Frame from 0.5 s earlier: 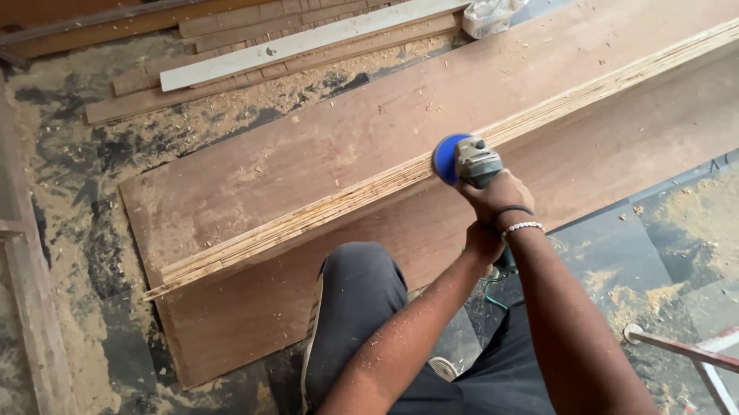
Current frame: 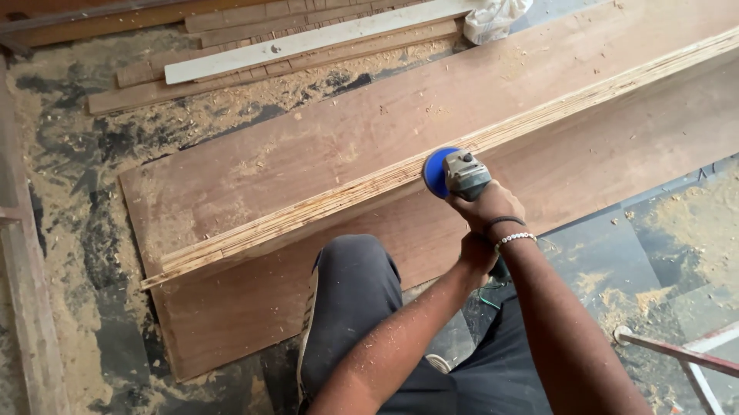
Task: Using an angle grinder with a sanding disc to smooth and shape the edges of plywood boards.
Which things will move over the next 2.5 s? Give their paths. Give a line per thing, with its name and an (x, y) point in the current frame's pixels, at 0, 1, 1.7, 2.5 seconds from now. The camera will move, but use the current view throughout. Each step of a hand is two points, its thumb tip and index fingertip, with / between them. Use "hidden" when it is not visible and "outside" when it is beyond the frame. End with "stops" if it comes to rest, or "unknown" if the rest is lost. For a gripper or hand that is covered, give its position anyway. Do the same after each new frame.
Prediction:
angle grinder with blue sanding disc: (464, 179) (445, 185) (478, 158) (501, 151)
left hand: (503, 235)/(503, 235) (487, 234)/(489, 229) (520, 221)/(515, 219) (537, 216)/(528, 219)
right hand: (447, 200)/(476, 203) (430, 204)/(458, 204) (458, 173)/(485, 183) (482, 164)/(507, 171)

